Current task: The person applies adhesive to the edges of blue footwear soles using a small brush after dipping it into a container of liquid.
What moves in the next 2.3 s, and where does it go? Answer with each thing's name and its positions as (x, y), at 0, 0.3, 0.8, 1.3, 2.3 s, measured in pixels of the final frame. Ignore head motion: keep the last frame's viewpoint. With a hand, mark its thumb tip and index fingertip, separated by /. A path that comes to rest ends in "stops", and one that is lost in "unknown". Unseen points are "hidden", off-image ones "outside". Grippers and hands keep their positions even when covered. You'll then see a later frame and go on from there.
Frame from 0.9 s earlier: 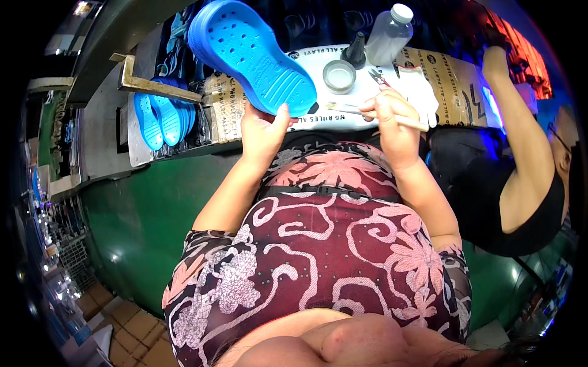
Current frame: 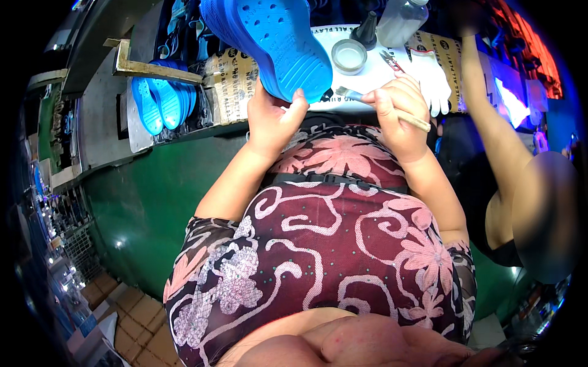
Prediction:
stack of blue soles: (276, 41) (279, 42) (269, 41) (268, 41) (502, 28)
small wooden-handled brush: (384, 108) (375, 110) (375, 111) (381, 108) (410, 116)
left hand: (302, 92)/(286, 68) (303, 94)/(288, 69) (303, 92)/(284, 66) (303, 90)/(283, 67) (486, 39)/(470, 0)
right hand: (377, 93)/(373, 102) (366, 96)/(367, 105) (368, 100)/(367, 107) (377, 95)/(373, 104) (414, 103)/(403, 112)

